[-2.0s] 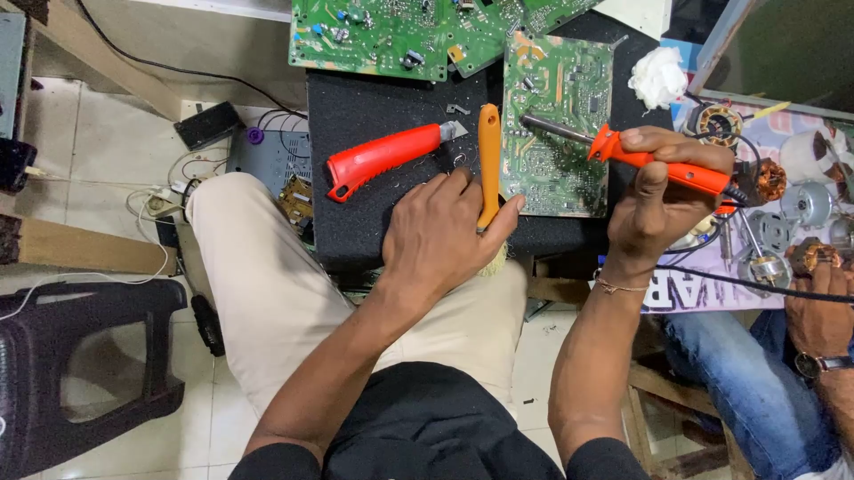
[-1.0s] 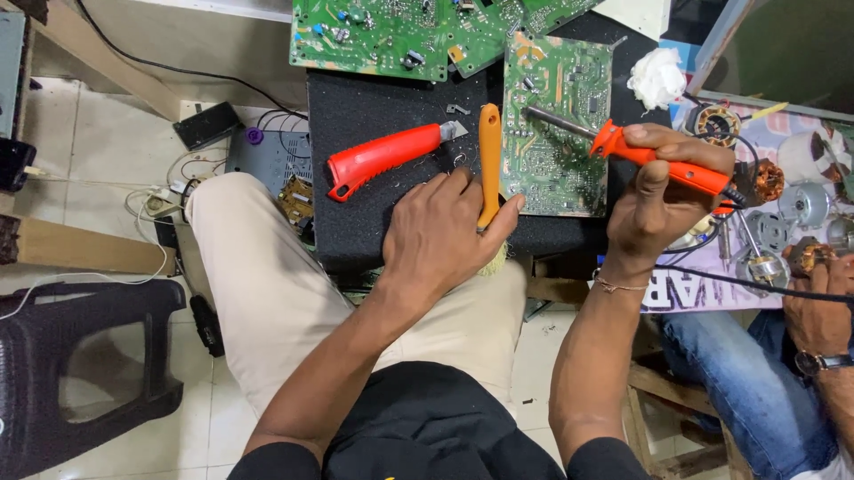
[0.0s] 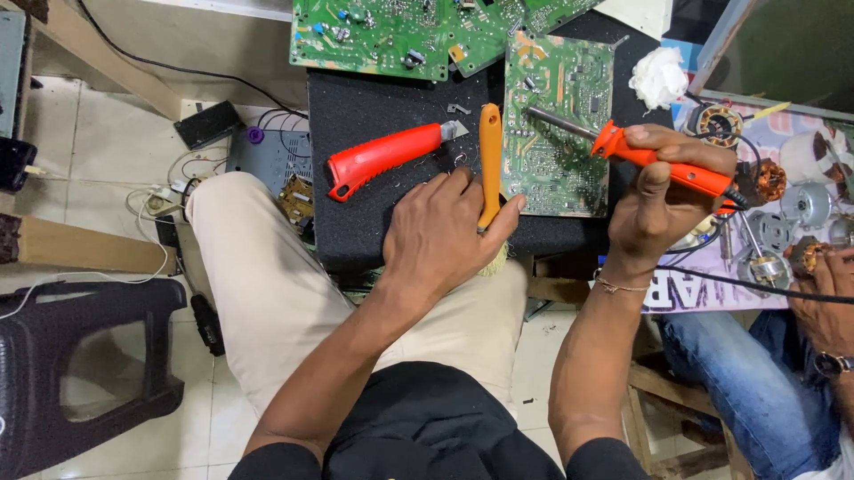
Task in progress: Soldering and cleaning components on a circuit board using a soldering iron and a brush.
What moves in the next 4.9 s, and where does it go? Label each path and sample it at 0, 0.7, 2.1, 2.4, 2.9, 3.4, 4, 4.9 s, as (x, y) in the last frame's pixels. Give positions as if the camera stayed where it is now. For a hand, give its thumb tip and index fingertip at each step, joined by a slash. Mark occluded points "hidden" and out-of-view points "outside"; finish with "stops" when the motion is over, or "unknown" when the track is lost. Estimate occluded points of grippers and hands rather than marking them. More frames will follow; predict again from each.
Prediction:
right hand: (658, 168)/(672, 154) (655, 163)/(671, 155) (679, 158)/(689, 153) (668, 159)/(677, 150) (666, 157)/(673, 148) (668, 159)/(677, 152) (672, 160)/(679, 151) (691, 162)/(692, 154)

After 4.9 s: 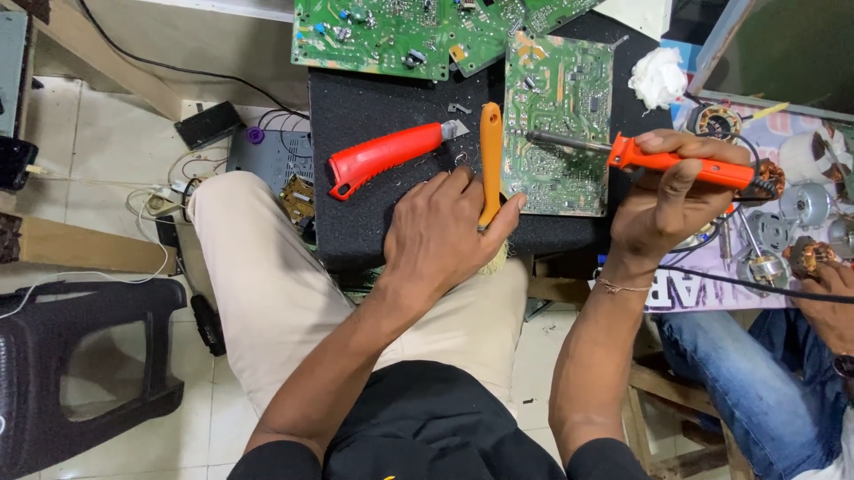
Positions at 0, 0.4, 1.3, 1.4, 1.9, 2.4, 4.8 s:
orange soldering iron: (642, 157) (633, 164) (631, 169) (632, 169) (633, 171) (650, 157) (651, 139)
brush with orange handle: (491, 185) (490, 184) (490, 185) (490, 185) (491, 185) (492, 185) (481, 108)
left hand: (520, 199)/(476, 207) (519, 199)/(475, 209) (521, 200)/(476, 208) (521, 200)/(476, 208) (521, 199)/(476, 207) (522, 199)/(474, 209) (489, 325)/(511, 315)
right hand: (690, 162)/(691, 153) (676, 168)/(679, 158) (674, 172)/(678, 168) (676, 173)/(678, 167) (683, 174)/(681, 169) (700, 161)/(696, 158) (691, 153)/(670, 137)

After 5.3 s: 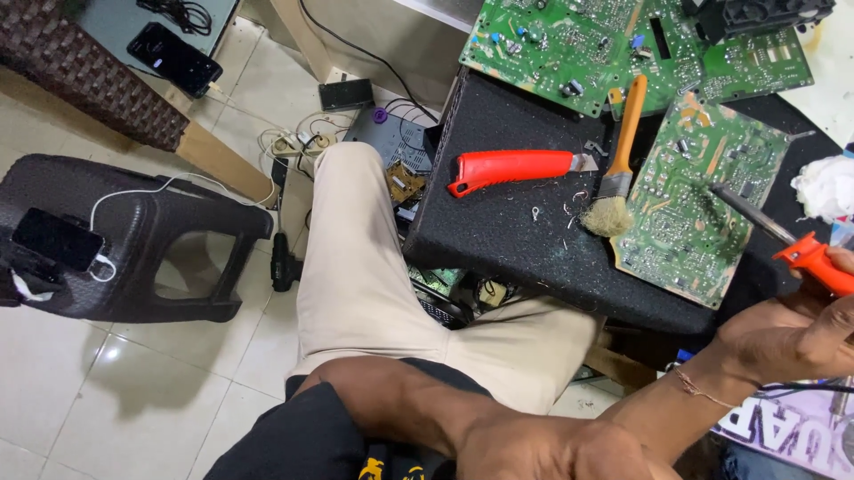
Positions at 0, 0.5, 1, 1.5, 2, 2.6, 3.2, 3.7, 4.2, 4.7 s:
orange soldering iron: (810, 259) (824, 265) (853, 279) outside outside outside outside outside outside (833, 249)
right hand: outside/(837, 263) outside/(853, 277) outside outside outside outside outside outside outside outside

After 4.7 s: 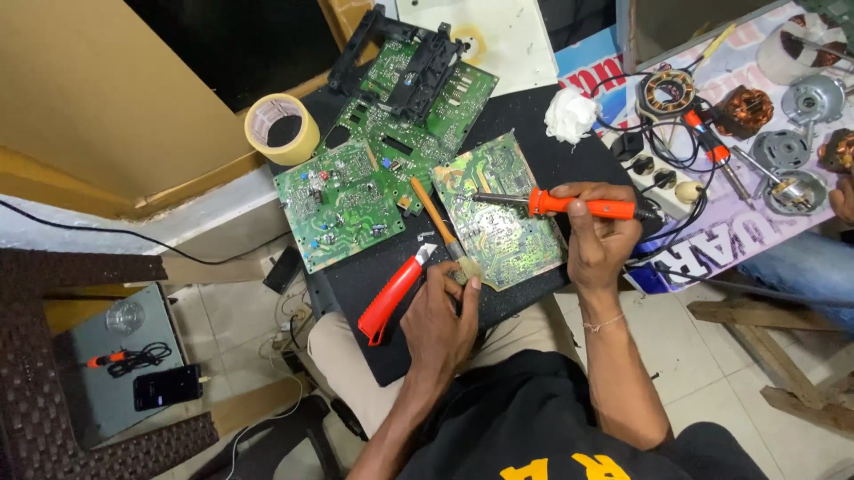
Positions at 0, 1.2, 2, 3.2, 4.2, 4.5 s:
right hand: (577, 194)/(588, 196) (563, 196)/(579, 196) (577, 190)/(589, 191) (552, 206)/(572, 211) (551, 191)/(567, 197) (557, 181)/(573, 188)

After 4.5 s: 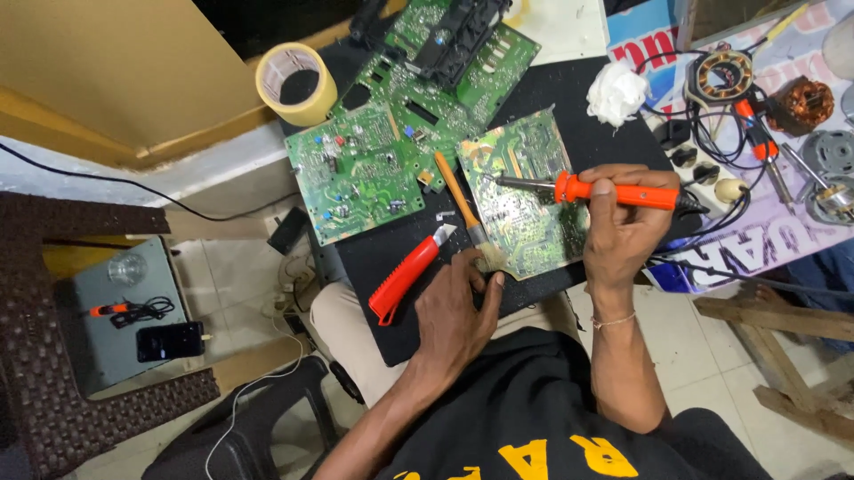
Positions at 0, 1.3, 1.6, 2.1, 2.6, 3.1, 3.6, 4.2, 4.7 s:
orange soldering iron: (582, 189) (581, 184) (580, 188) (583, 200) (576, 202) (575, 202) stops
right hand: (602, 174)/(618, 182) (602, 165)/(618, 174) (599, 172)/(614, 181) (593, 189)/(615, 198) (577, 195)/(606, 200) (576, 197)/(603, 201) (566, 204)/(599, 205) (559, 219)/(592, 217) (560, 205)/(592, 207)

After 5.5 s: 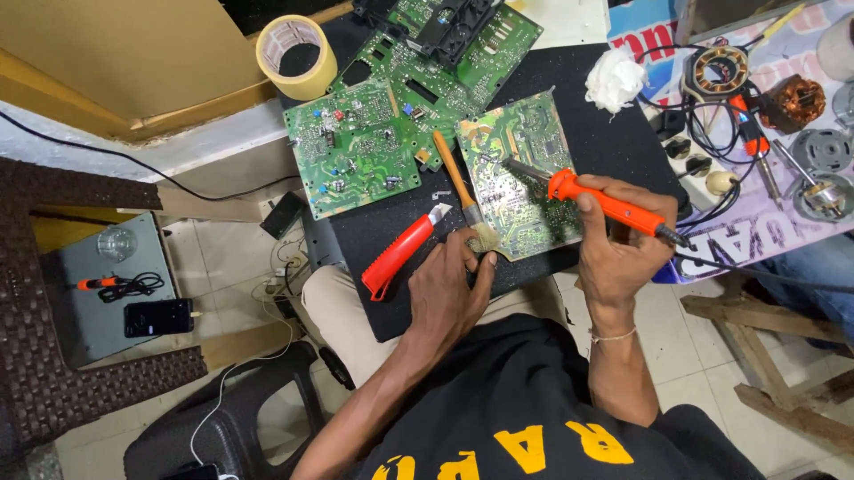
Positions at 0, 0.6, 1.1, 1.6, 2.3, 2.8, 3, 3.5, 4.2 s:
orange soldering iron: (579, 193) (562, 183) (562, 198) (560, 197) (567, 191) (562, 190) (561, 190) (581, 188) (567, 193)
right hand: (576, 188)/(606, 193) (559, 181)/(590, 182) (559, 206)/(581, 208) (557, 204)/(583, 203) (564, 201)/(593, 198) (562, 198)/(588, 194) (559, 199)/(587, 195) (581, 196)/(608, 195) (565, 201)/(593, 198)

